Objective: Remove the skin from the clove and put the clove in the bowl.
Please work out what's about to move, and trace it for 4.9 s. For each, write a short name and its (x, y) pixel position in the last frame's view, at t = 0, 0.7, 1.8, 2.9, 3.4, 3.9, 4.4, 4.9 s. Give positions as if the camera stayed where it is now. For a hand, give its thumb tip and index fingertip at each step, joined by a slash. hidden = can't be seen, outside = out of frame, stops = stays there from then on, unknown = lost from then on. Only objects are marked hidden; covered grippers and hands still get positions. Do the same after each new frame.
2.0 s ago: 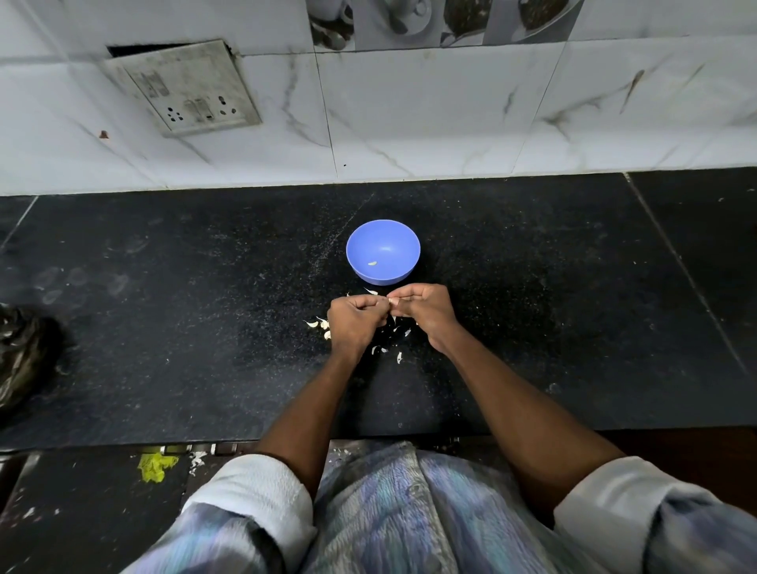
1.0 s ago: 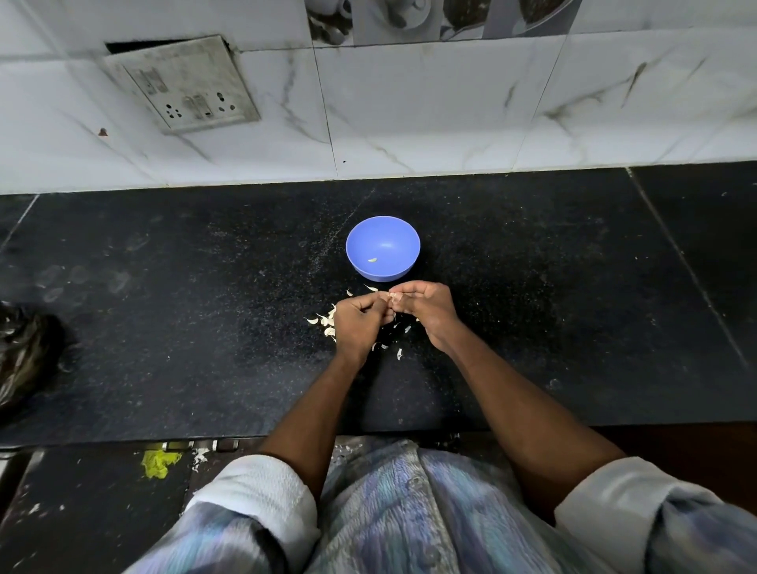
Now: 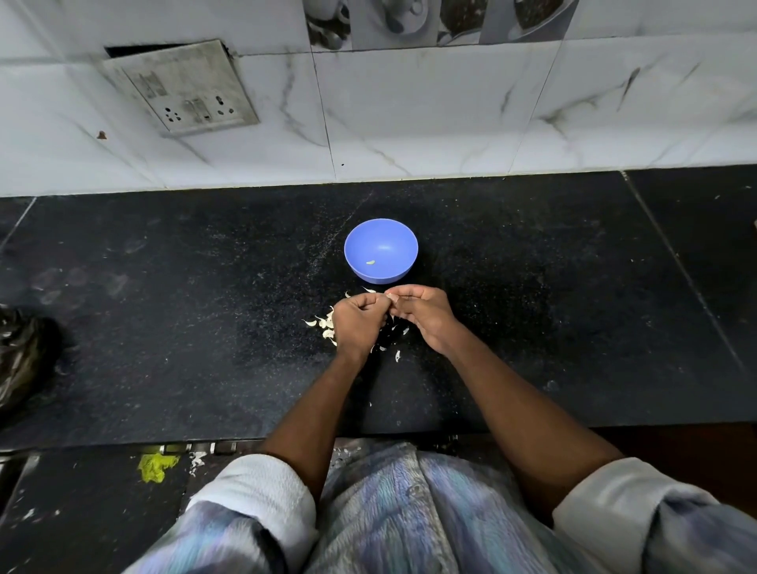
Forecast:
left hand: (386, 298)/(389, 309) (382, 303)/(385, 312) (385, 313)/(388, 318) (380, 306)/(386, 312) (378, 305)/(385, 308) (381, 314)/(389, 316) (385, 312)/(391, 312) (389, 310)/(394, 304)

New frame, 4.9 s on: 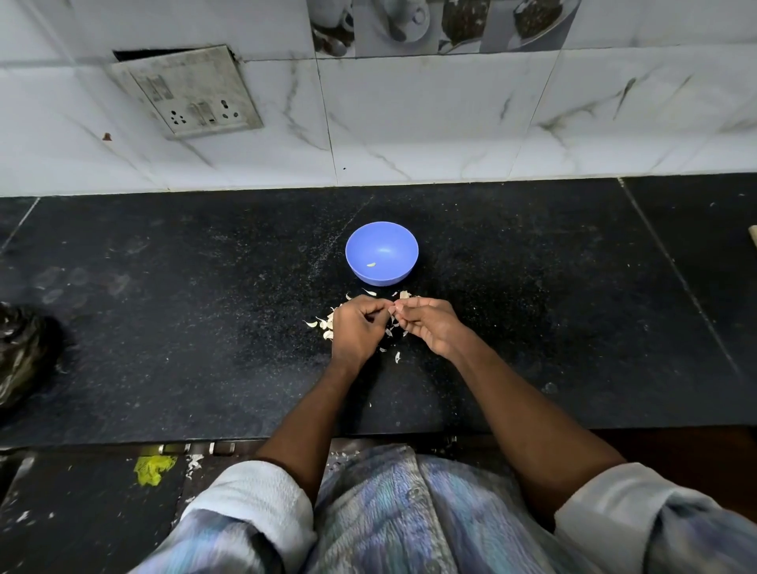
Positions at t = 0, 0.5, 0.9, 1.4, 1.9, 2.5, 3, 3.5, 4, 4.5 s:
left hand: (390, 311)/(395, 306) (388, 308)/(388, 304) (385, 307)/(388, 303) (384, 304)/(385, 299) (382, 310)/(389, 309) (383, 314)/(388, 314) (384, 317)/(385, 319) (381, 310)/(386, 313) (385, 312)/(390, 307) (386, 319)/(385, 322)

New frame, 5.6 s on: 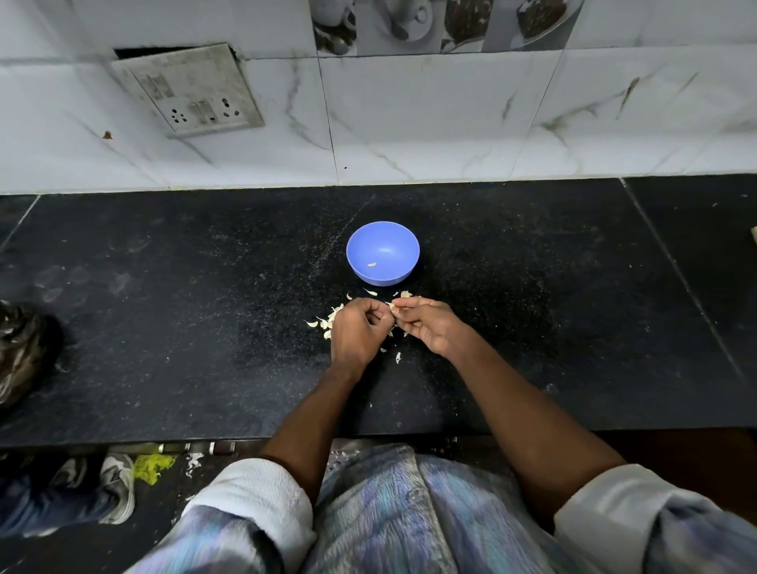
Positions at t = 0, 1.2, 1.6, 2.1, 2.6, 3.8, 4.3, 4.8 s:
left hand: (387, 318)/(389, 319) (388, 318)/(390, 315) (388, 322)/(386, 324) (385, 313)/(388, 316) (382, 306)/(385, 306) (372, 305)/(377, 301) (375, 303)/(384, 306) (394, 311)/(395, 303)

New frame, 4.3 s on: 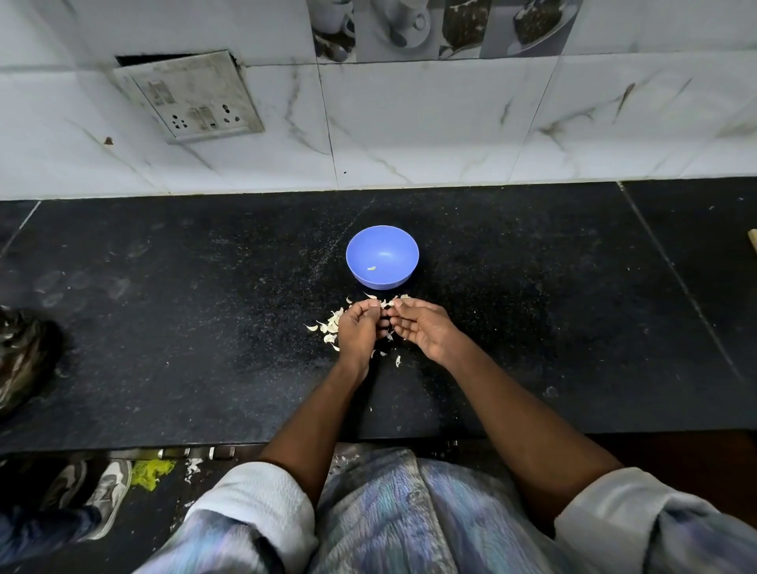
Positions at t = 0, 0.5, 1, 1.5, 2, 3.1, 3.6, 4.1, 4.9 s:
small garlic clove: (384, 304) (395, 308) (402, 307) (395, 276) (378, 270) stops
small garlic clove: hidden hidden hidden hidden hidden hidden (381, 308) (391, 310) (397, 315)
left hand: (374, 306)/(384, 310) (394, 314)/(395, 306) (384, 311)/(388, 311) (376, 311)/(383, 306) (353, 305)/(362, 305) (330, 326)/(337, 314) (377, 314)/(380, 308) (389, 311)/(391, 306) (389, 313)/(393, 311)
right hand: (394, 305)/(390, 304) (397, 311)/(395, 308) (402, 309)/(397, 312) (393, 281)/(389, 275) (380, 272)/(394, 291) (349, 326)/(348, 321) (385, 309)/(381, 310) (391, 312)/(390, 316) (410, 310)/(407, 308)

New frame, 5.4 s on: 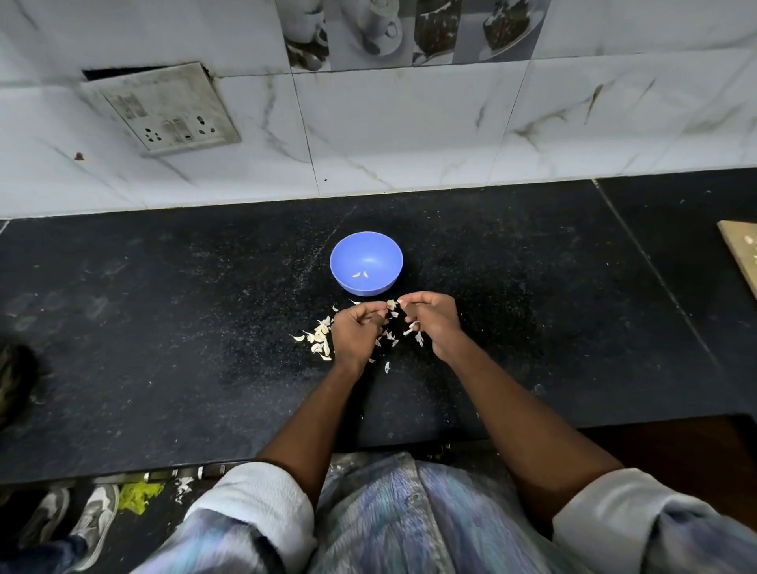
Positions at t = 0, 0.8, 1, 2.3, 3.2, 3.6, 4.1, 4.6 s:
small garlic clove: (387, 314) (371, 315) (375, 314) stops
left hand: (380, 316)/(385, 308) (363, 319)/(371, 311) (370, 322)/(375, 313) (374, 321)/(374, 315) (374, 323)/(379, 323) (375, 323)/(379, 327) (370, 318)/(378, 319) (372, 318)/(377, 324)
right hand: (403, 308)/(400, 304) (399, 307)/(395, 303) (418, 315)/(405, 311) (380, 321)/(379, 320) stops

